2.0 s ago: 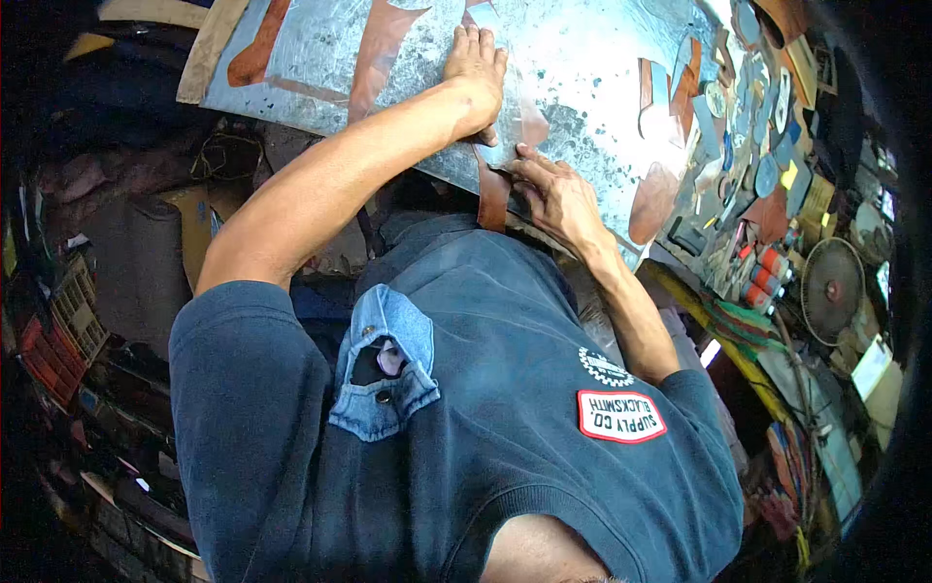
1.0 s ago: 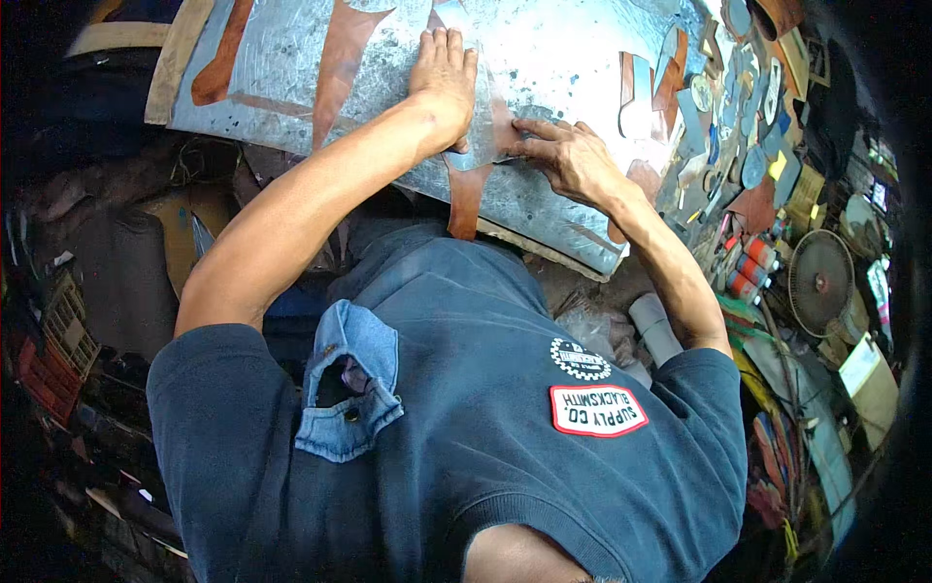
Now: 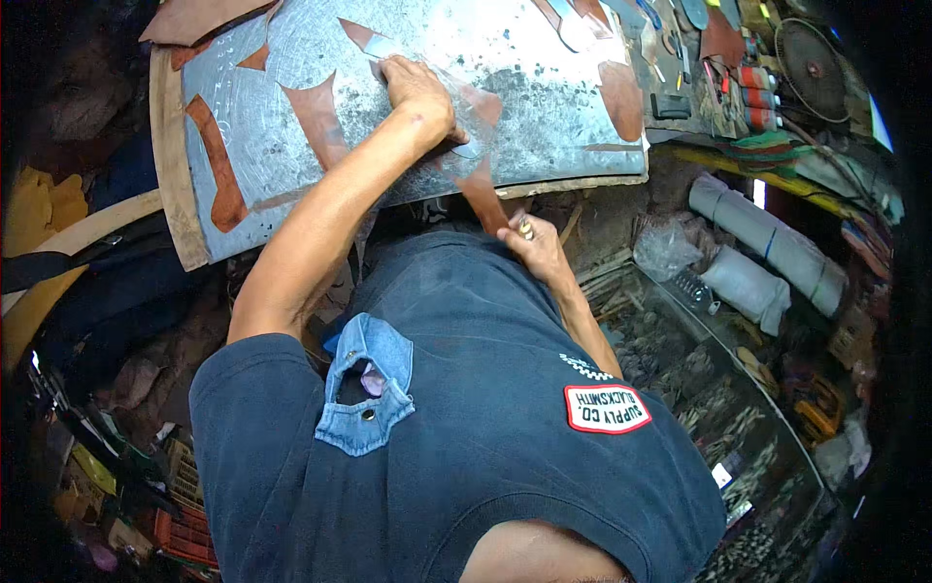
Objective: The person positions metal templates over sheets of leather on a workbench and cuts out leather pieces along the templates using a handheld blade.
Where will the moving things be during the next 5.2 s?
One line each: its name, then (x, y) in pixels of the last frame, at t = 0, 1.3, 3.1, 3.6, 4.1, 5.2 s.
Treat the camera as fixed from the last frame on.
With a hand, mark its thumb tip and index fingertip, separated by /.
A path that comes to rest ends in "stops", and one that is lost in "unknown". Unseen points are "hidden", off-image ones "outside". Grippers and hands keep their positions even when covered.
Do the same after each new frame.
handheld cutting knife with brass collar: (526, 230) (380, 33) (404, 26) (402, 42) (401, 44) (513, 159)
left hand: (456, 141)/(416, 66) (451, 119)/(407, 60) stops
right hand: (501, 235)/(503, 228) (384, 31)/(369, 31) (410, 28)/(396, 20) (411, 44)/(399, 34) (411, 44)/(398, 36) (514, 163)/(510, 148)

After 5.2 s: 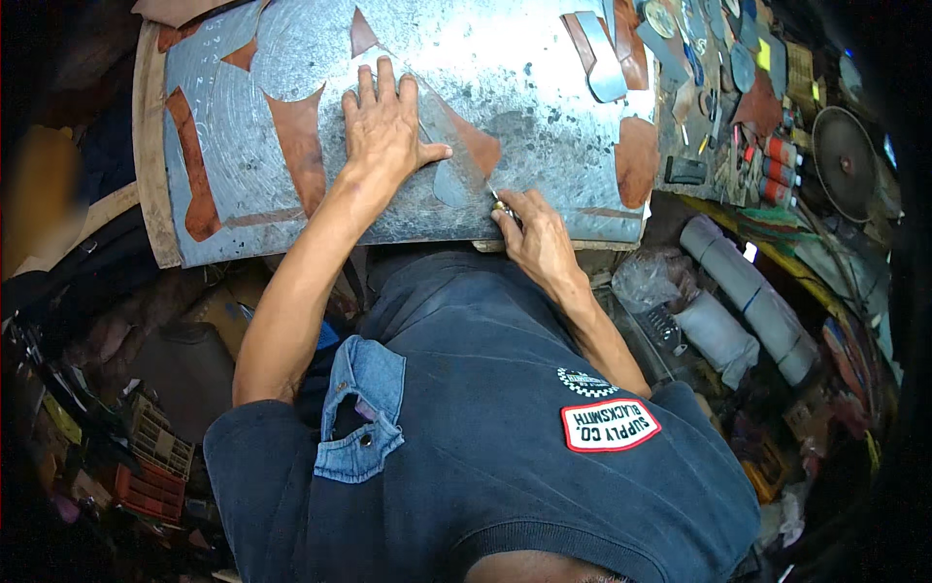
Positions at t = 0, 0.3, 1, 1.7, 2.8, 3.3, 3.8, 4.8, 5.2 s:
handheld cutting knife with brass collar: (502, 207) (508, 213) (536, 211) (442, 166) (581, 128) (555, 151) (540, 151) (586, 168) (588, 166)
long curved metal template: (434, 128) (434, 128) (434, 128) (438, 121) (547, 102) (535, 92) stops
sock-shaped brown leather piece: (194, 168) (194, 168) (194, 168) (194, 168) (194, 168) (194, 168) (194, 168) (194, 168) (190, 130)
left hand: (441, 147)/(407, 77) (440, 140)/(404, 70) (444, 133)/(406, 60) (387, 71)/(381, 27) (355, 66)/(355, 44) outside outside (276, 67)/(253, 46) (224, 138)/(195, 141)
right hand: (502, 213)/(502, 193) (508, 217)/(510, 199) (524, 223)/(532, 210) (431, 177)/(464, 150) (578, 135)/(577, 121) (541, 148)/(535, 151) (530, 145)/(529, 151) (575, 128)/(574, 133) (577, 131)/(577, 138)

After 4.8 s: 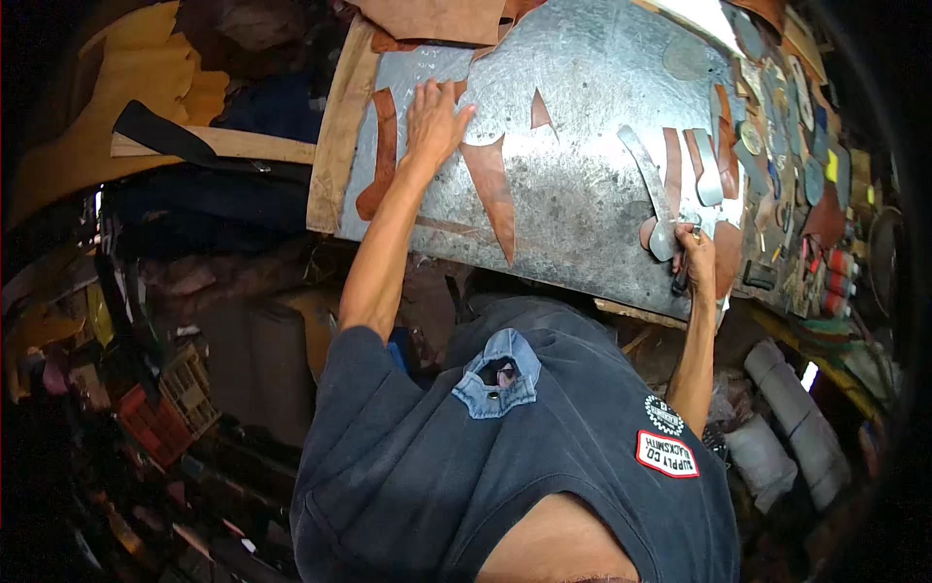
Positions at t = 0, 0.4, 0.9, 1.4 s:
sock-shaped brown leather piece: (383, 156) (391, 129) (402, 119) (403, 133)
left hand: (475, 113)/(458, 88) (407, 151)/(379, 141) (411, 148)/(389, 143) (395, 109)/(391, 115)

